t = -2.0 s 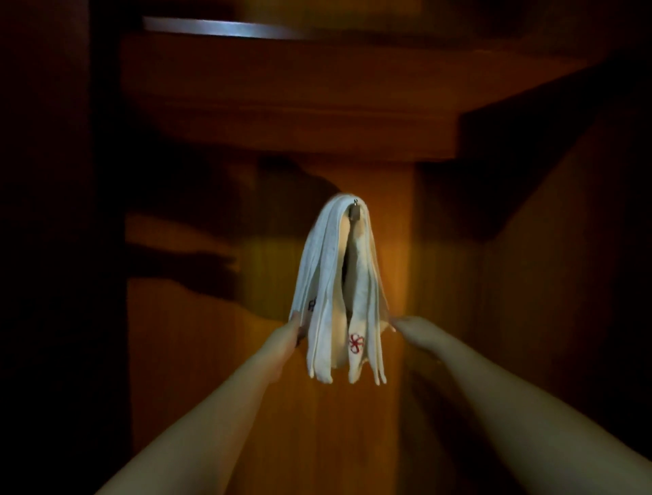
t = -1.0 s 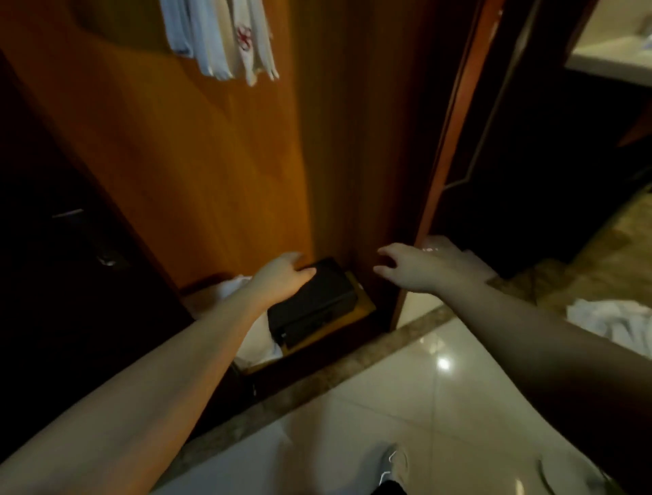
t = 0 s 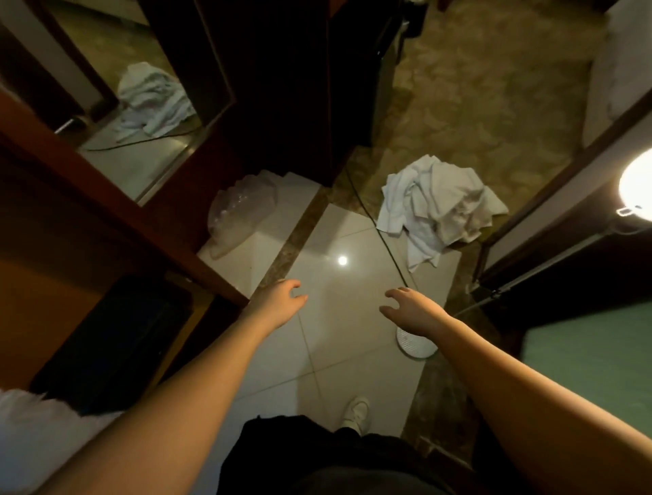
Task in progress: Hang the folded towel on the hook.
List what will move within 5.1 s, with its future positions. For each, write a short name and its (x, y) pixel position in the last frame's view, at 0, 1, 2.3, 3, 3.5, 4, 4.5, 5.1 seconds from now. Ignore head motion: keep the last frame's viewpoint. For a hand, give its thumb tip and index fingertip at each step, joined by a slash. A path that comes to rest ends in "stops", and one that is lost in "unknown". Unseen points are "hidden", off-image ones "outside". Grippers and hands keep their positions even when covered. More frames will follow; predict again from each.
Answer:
white towel with purple flower: (455, 199) (455, 199) (441, 188) (439, 142) (420, 83) (375, 72) (287, 123) outside
left hand: (305, 294)/(297, 281) (406, 154)/(402, 156) (430, 175)/(430, 177) (438, 129)/(424, 132) (432, 55)/(437, 44) outside outside outside
right hand: (380, 307)/(386, 293) (451, 186)/(456, 194) (455, 188)/(457, 191) (448, 129)/(452, 127) (434, 53)/(438, 48) (401, 15)/(395, 20) outside (145, 288)/(163, 280)

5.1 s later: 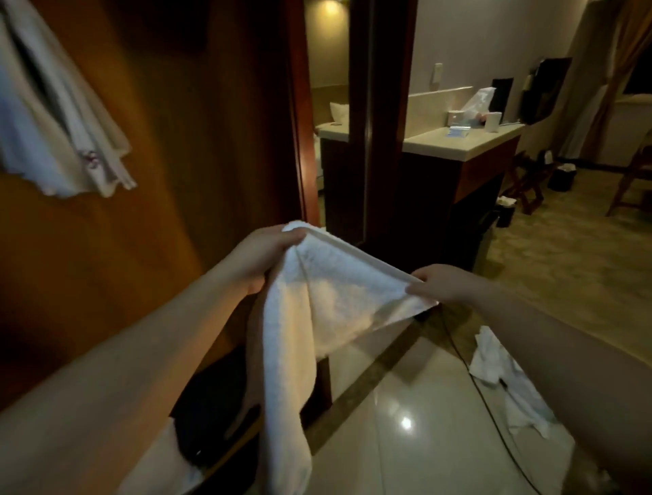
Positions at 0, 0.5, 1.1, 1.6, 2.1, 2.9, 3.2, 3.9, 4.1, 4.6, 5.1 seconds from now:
white towel with purple flower: (311, 316) (178, 421) (160, 372) (116, 379) (69, 439) outside outside outside outside outside outside
left hand: (308, 235)/(318, 235) (140, 295)/(149, 293) (86, 404)/(96, 384) outside outside outside outside/(5, 428) outside/(73, 370) outside outside outside
right hand: (403, 287)/(404, 290) (179, 242)/(188, 275) (181, 186)/(171, 176) (253, 173)/(246, 169) (229, 223)/(238, 230) (10, 414)/outside (18, 409)/(13, 404) (53, 410)/(20, 386) (56, 370)/outside (146, 326)/(119, 328) (147, 286)/(115, 280)

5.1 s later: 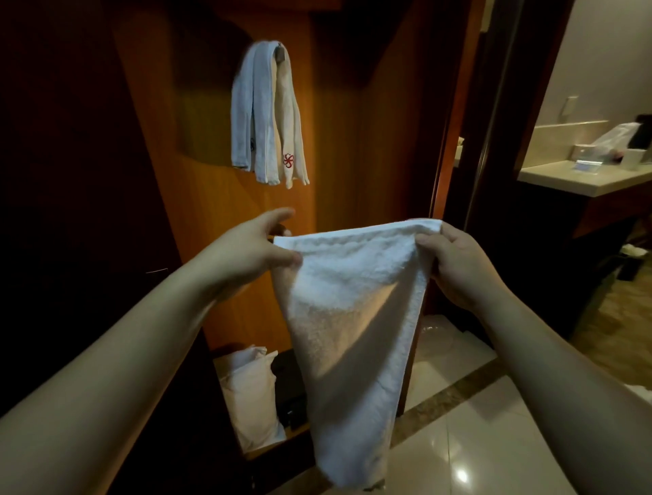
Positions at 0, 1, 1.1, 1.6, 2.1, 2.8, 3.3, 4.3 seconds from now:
white towel with purple flower: (354, 342) (342, 360) (338, 364) (334, 395) (332, 408) (336, 413) (351, 402) (353, 353)
left hand: (303, 260)/(305, 214) (282, 237)/(288, 239) (283, 247)/(285, 250) (286, 308)/(294, 312) (315, 356)/(319, 359) (321, 336)/(331, 342) (338, 343)/(357, 326) (350, 265)/(357, 263)
right hand: (414, 235)/(398, 229) (390, 274)/(367, 270) (395, 272)/(371, 271) (363, 296)/(352, 302) (336, 361)/(330, 368) (338, 343)/(322, 347) (336, 338)/(329, 331) (403, 218)/(351, 237)

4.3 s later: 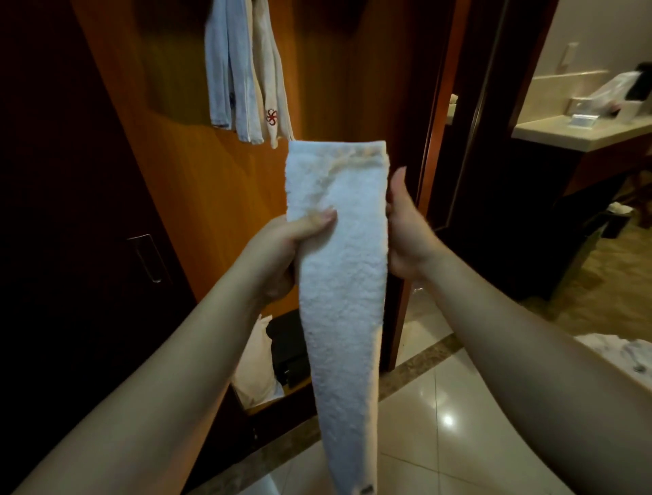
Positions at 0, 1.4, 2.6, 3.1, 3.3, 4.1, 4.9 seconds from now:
white towel with purple flower: (341, 306) (315, 267) (329, 298) (347, 324) (338, 303) (374, 201) (342, 169)
left hand: (335, 217)/(344, 216) (313, 124)/(307, 129) (284, 161)/(274, 169) (273, 229)/(289, 256) (281, 229)/(291, 251) (263, 269)/(271, 265) (172, 205)/(179, 180)
right hand: (391, 167)/(337, 190) (323, 246)/(319, 257) (354, 344)/(339, 330) (359, 268)/(333, 271) (359, 215)/(348, 217) (410, 141)/(411, 153) (417, 137)/(417, 135)

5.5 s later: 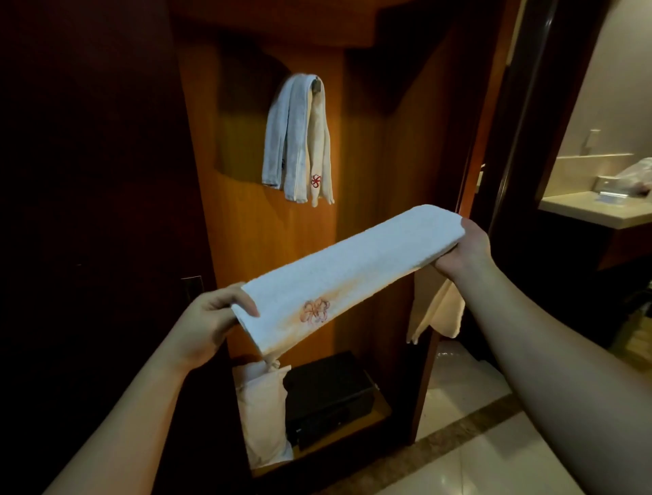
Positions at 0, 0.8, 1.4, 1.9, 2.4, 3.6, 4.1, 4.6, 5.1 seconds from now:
white towel with purple flower: (382, 250) (371, 223) (331, 187) (324, 155) (308, 123) (289, 78) (293, 89) (288, 127) (282, 140)
left hand: (254, 312)/(254, 318) (303, 353)/(299, 338) (321, 208)/(334, 211) (353, 143)/(343, 166) (320, 107)/(327, 115) (280, 61)/(296, 80) (294, 96)/(304, 104) (300, 119)/(311, 121) (297, 180)/(300, 187)
right hand: (455, 225)/(438, 216) (404, 172)/(388, 182) (309, 121)/(311, 136) (345, 98)/(341, 112) (378, 96)/(374, 107) (329, 65)/(330, 77) (338, 110)/(329, 118) (324, 134)/(316, 141) (342, 164)/(346, 183)

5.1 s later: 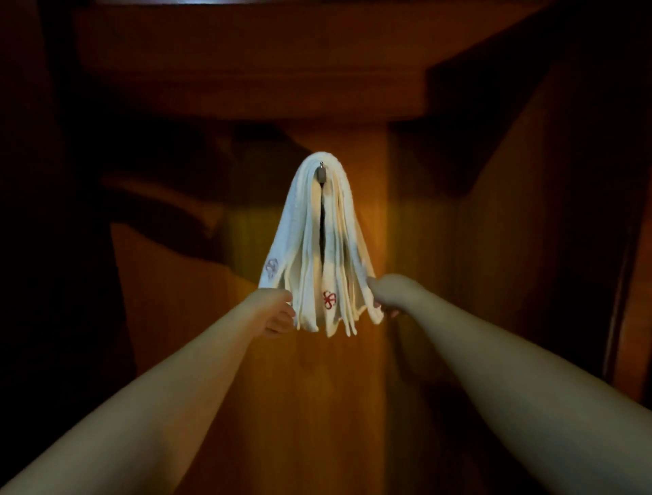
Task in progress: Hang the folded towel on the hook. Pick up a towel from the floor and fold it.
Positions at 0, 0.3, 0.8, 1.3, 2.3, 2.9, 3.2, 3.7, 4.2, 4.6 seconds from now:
left hand: (290, 303)/(291, 315) (302, 340)/(302, 345) outside outside outside outside unknown
right hand: (366, 278)/(374, 306) (384, 316)/(406, 343) outside outside unknown

